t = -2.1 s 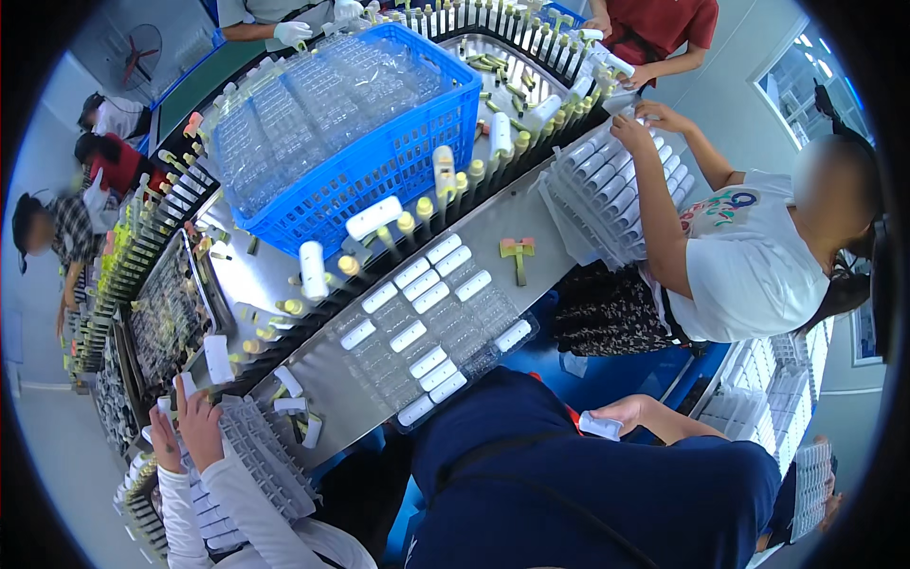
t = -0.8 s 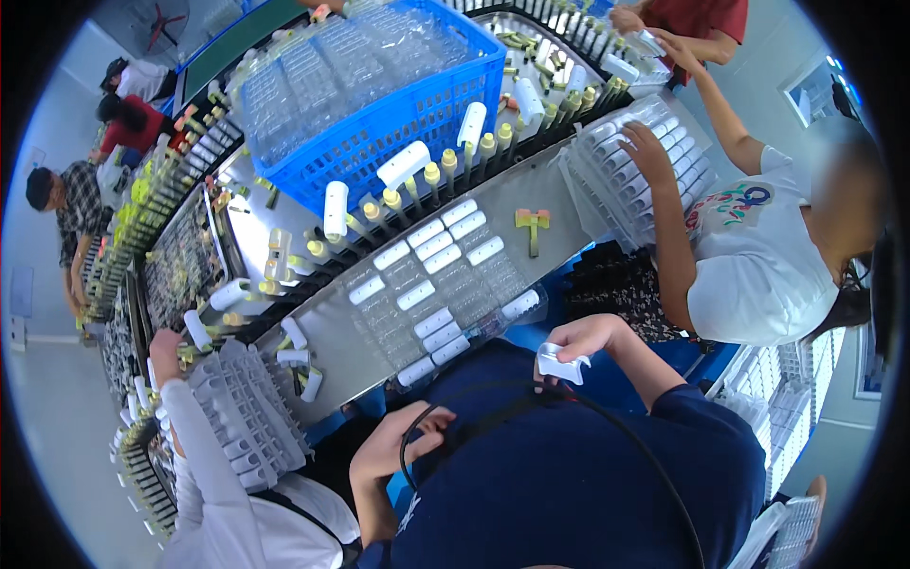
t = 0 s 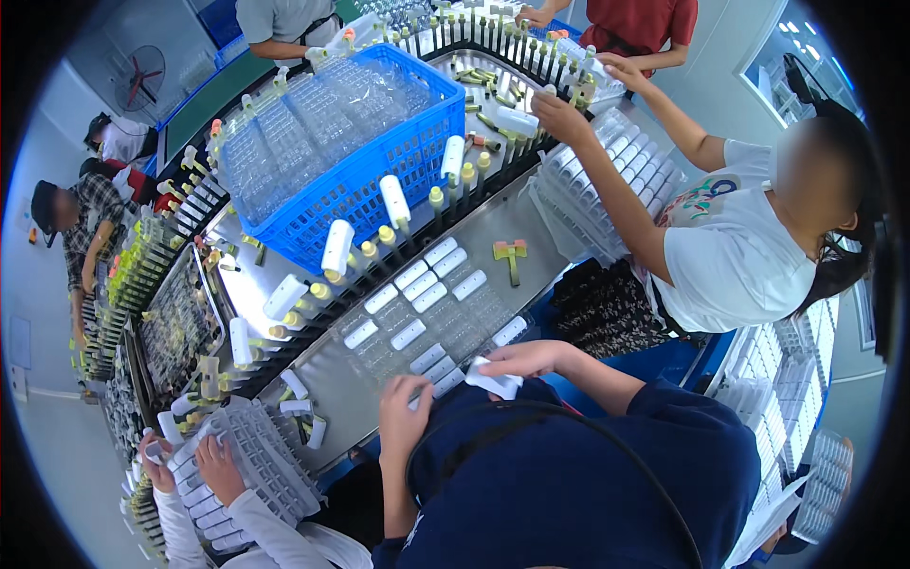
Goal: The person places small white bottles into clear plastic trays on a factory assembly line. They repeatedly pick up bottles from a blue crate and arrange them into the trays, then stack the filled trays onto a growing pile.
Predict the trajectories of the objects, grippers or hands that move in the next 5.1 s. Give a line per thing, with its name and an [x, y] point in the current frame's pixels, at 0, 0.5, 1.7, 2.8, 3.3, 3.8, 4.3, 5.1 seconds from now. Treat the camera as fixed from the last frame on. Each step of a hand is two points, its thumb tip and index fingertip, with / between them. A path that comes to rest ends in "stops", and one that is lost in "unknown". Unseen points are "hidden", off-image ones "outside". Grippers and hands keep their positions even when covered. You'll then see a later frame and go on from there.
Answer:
small white bottle shell: [493, 378] [549, 387] [438, 179] [348, 232] [348, 232] [348, 232] [348, 232] hidden
small white bottle shell: [408, 334] [408, 334] [406, 334] [388, 278] [360, 227] [287, 282] [238, 335] [238, 335]
small white bottle shell: [469, 284] [469, 284] [469, 284] [469, 284] [469, 284] [466, 284] [467, 282] [396, 176]
left hand: [432, 391]/[426, 384] [517, 430]/[526, 419] [404, 347]/[394, 336] [393, 293]/[375, 266] [348, 243]/[352, 217] [290, 296]/[272, 280] [313, 356]/[283, 342] [435, 361]/[431, 345]
right hand: [476, 375]/[485, 395] [541, 394]/[540, 408] [457, 191]/[439, 168] [474, 321]/[470, 302] [482, 300]/[478, 285] [476, 294]/[468, 280] [471, 284]/[464, 272] [392, 181]/[406, 172]

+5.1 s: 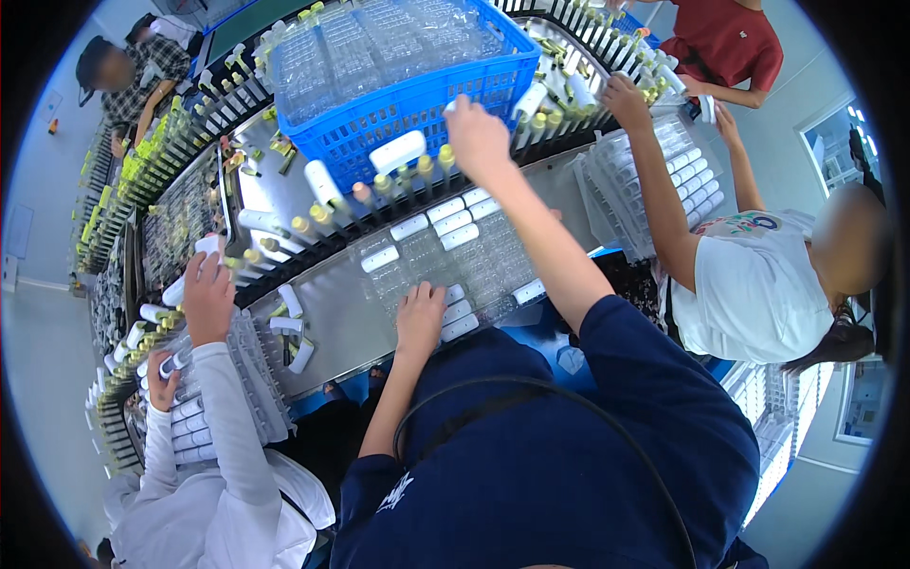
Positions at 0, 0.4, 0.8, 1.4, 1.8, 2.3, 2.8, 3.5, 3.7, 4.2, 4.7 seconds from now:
small white bottle shell: [455, 110] [407, 148] [407, 148] [407, 148] [407, 148] hidden hidden hidden hidden hidden hidden
small white bottle shell: [449, 296] [441, 290] [425, 269] [471, 238] [433, 278] [375, 324] [373, 201] [362, 162] [322, 180] stops
small white bottle shell: [529, 292] [529, 292] [527, 291] [538, 258] [498, 97] [378, 137] [287, 204] [287, 204] [287, 204] [287, 204] hidden
small white bottle shell: [459, 236] [459, 236] [459, 236] [459, 236] [459, 236] [459, 236] [459, 236] [459, 236] [459, 236] [454, 239] [469, 113]
small white bottle shell: [380, 259] [380, 259] [380, 259] [380, 259] [380, 259] [380, 259] [380, 259] [380, 259] [381, 256] [384, 251] [370, 277]
left hand: [442, 309]/[441, 291] [433, 305]/[429, 284] [421, 281]/[414, 264] [474, 252]/[458, 232] [438, 289]/[422, 273] [384, 326]/[364, 317] [385, 208]/[362, 189] [371, 185]/[362, 144] [381, 224]/[360, 194] [391, 258]/[384, 247] [373, 278]/[359, 269]
right hand: [449, 113]/[465, 108] [437, 209]/[434, 175] [532, 292]/[524, 276] [530, 273]/[529, 253] [478, 103]/[491, 104] [382, 160]/[383, 134] [397, 263]/[387, 234] [468, 266]/[459, 248] [460, 256]/[450, 237] [454, 245]/[447, 229] [478, 117]/[489, 104]

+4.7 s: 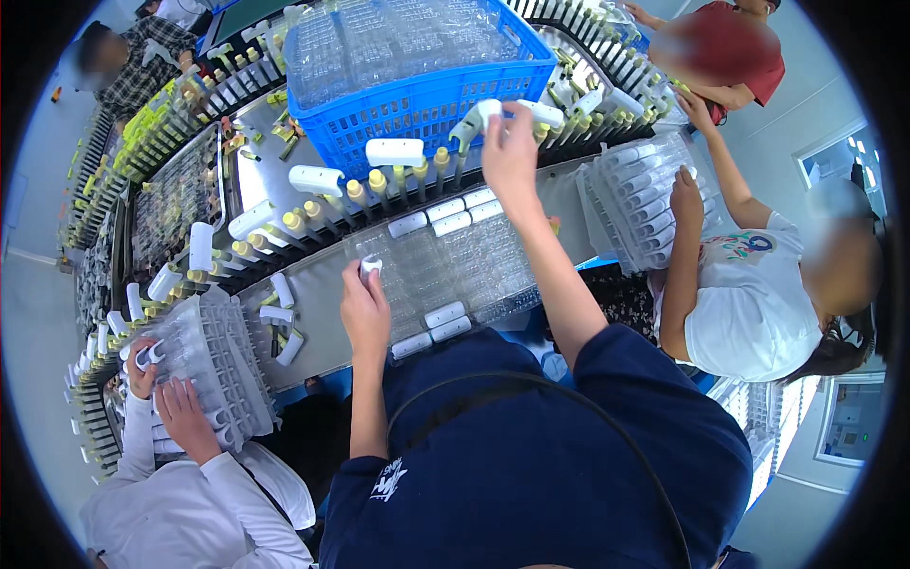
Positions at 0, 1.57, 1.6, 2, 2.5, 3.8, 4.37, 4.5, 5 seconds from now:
small white bottle shell: [370, 270] [470, 116] [470, 111] [451, 115] [369, 150] hidden hidden hidden hidden
small white bottle shell: [444, 314] [437, 312] [441, 308] [480, 274] [554, 128] [369, 162] stops
small white bottle shell: [407, 223] [407, 223] [407, 223] [407, 223] [407, 223] [425, 218] [425, 249] [409, 253] [397, 282]
small white bottle shell: [451, 329] [451, 329] [451, 329] [451, 329] [451, 329] [451, 329] [443, 331] [447, 306] [545, 99]
left hand: [372, 272]/[359, 262] [484, 111]/[468, 119] [484, 106]/[468, 118] [462, 118]/[438, 120] [380, 164]/[360, 149] [428, 227]/[418, 211] [432, 248]/[422, 239] [416, 253]/[406, 246] [404, 280]/[392, 273]
right hand: [494, 118]/[506, 107] [447, 324]/[436, 303] [449, 322]/[440, 300] [482, 289]/[484, 267] [549, 133]/[552, 120] [452, 338]/[436, 322] [454, 335]/[439, 319] [460, 316]/[452, 295] [543, 109]/[558, 89]

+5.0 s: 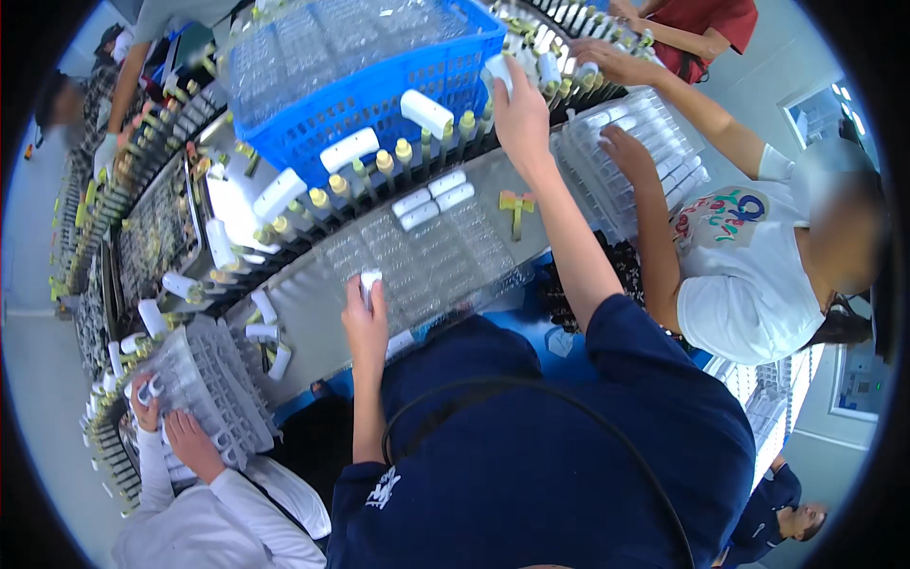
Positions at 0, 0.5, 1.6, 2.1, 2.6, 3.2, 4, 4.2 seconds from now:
small white bottle shell: [370, 286] [322, 312] [335, 312] [334, 309] [340, 318] [336, 318] [366, 306] [363, 309]
small white bottle shell: [498, 74] [415, 105] [384, 133] [384, 133] [384, 133] [384, 133] hidden hidden
small white bottle shell: [398, 343] [398, 343] [391, 351] [493, 183] [435, 85] [233, 227] stops
left hand: [376, 283]/[365, 276] [327, 305]/[318, 303] [340, 306]/[331, 301] [338, 306]/[333, 298] [346, 314]/[337, 307] [341, 315]/[330, 308] [371, 303]/[357, 296] [368, 304]/[354, 297]
right hand: [496, 85]/[509, 61] [414, 136]/[417, 97] [401, 354]/[387, 345] [483, 191]/[489, 175] [446, 102]/[456, 75] [421, 214]/[419, 188] [424, 220]/[415, 209] [430, 215]/[429, 198]

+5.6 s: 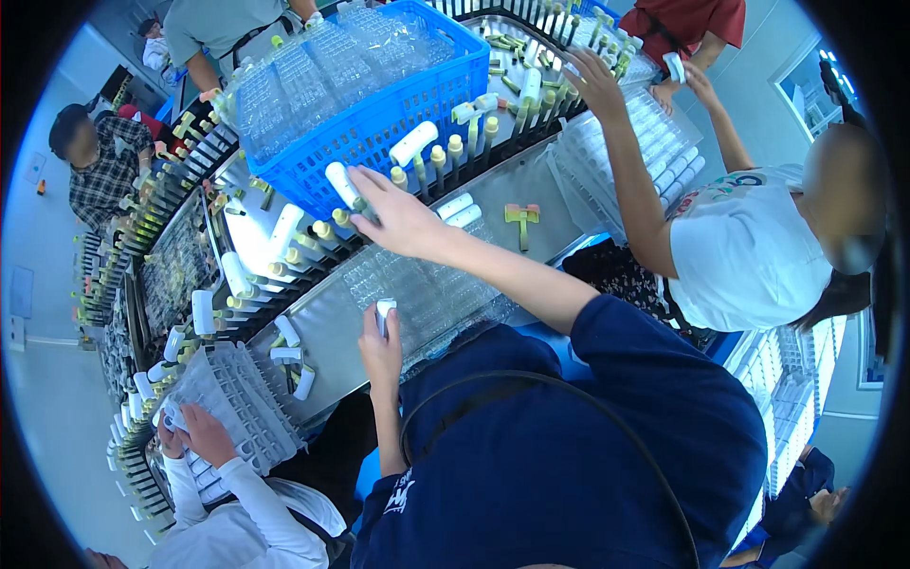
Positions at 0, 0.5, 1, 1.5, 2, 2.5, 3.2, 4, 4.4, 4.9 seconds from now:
clear plastic tray: [429, 273] [429, 273] [429, 273] [429, 273] [429, 273] [429, 273] [429, 273] [429, 273] [433, 280] [442, 333]
small white bottle shell: [385, 314] [394, 131] [350, 186] [273, 239] [273, 239] [273, 239] hidden hidden hidden hidden
small white bottle shell: [343, 184] [281, 233] [281, 233] [281, 233] hidden hidden hidden hidden hidden hidden
small white bottle shell: [464, 216] [457, 217] [449, 213] [459, 113] [381, 174] [381, 174] [381, 174] [381, 174] hidden hidden
small white bottle shell: [420, 225] [420, 225] [420, 225] [420, 225] [420, 225] [421, 218] [302, 208] [207, 295] [207, 295] hidden
small white bottle shell: [455, 205] [455, 205] [455, 205] [455, 205] [455, 205] [455, 205] [448, 208] [293, 225] [255, 257] hidden
left hand: [388, 311]/[376, 304] [399, 140]/[384, 121] [366, 198]/[346, 177] [353, 248]/[332, 232] [406, 279]/[399, 269] [437, 225]/[431, 209] [309, 215]/[299, 195] [344, 323]/[327, 314] [368, 334]/[362, 330] [343, 358]/[342, 343]
right hand: [364, 214]/[358, 171] [464, 225]/[452, 214] [457, 217]/[452, 205] [472, 116]/[456, 101] [387, 200]/[364, 165] [433, 236]/[420, 219] [456, 213]/[445, 202] [315, 230]/[285, 218] [331, 325]/[300, 300] [521, 317]/[523, 311]

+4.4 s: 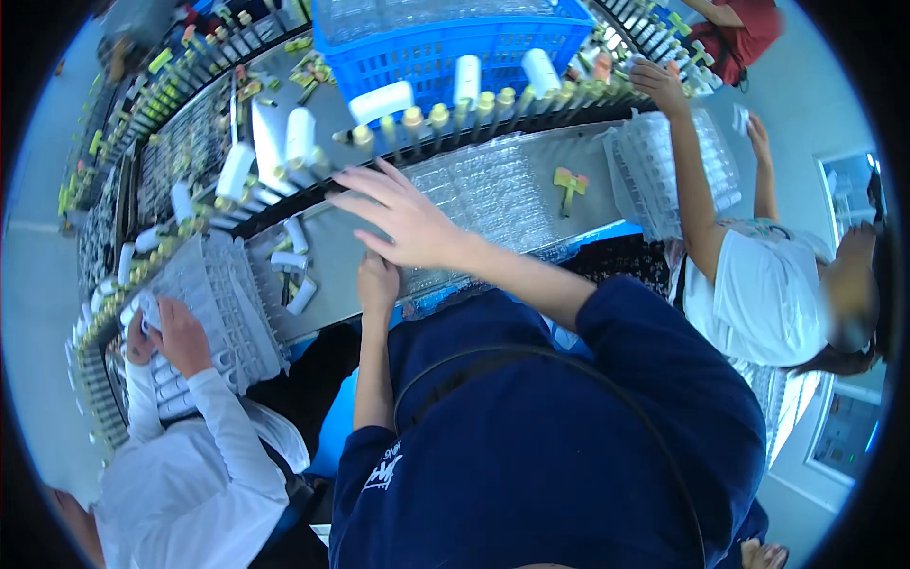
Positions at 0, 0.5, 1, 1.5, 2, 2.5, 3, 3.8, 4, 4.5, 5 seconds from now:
clear plastic tray: [466, 218] [462, 273] [547, 363] [636, 568] outside outside outside outside outside hidden hidden
left hand: [383, 258]/[377, 252] [353, 277]/[354, 261] [478, 282]/[489, 273] [462, 285]/[467, 281] [525, 310]/[527, 307] [538, 346]/[543, 344] [655, 389]/[658, 389] [695, 412]/[704, 420] [693, 409]/[702, 413] [678, 411]/[689, 415] [675, 409]/[684, 413]
right hand: [365, 233]/[341, 195] [555, 277]/[551, 273] [595, 430]/[594, 416] outside outside outside [620, 506]/[611, 512] [615, 500]/[618, 513] [617, 499]/[620, 511] [613, 492]/[615, 504] [602, 492]/[603, 494]

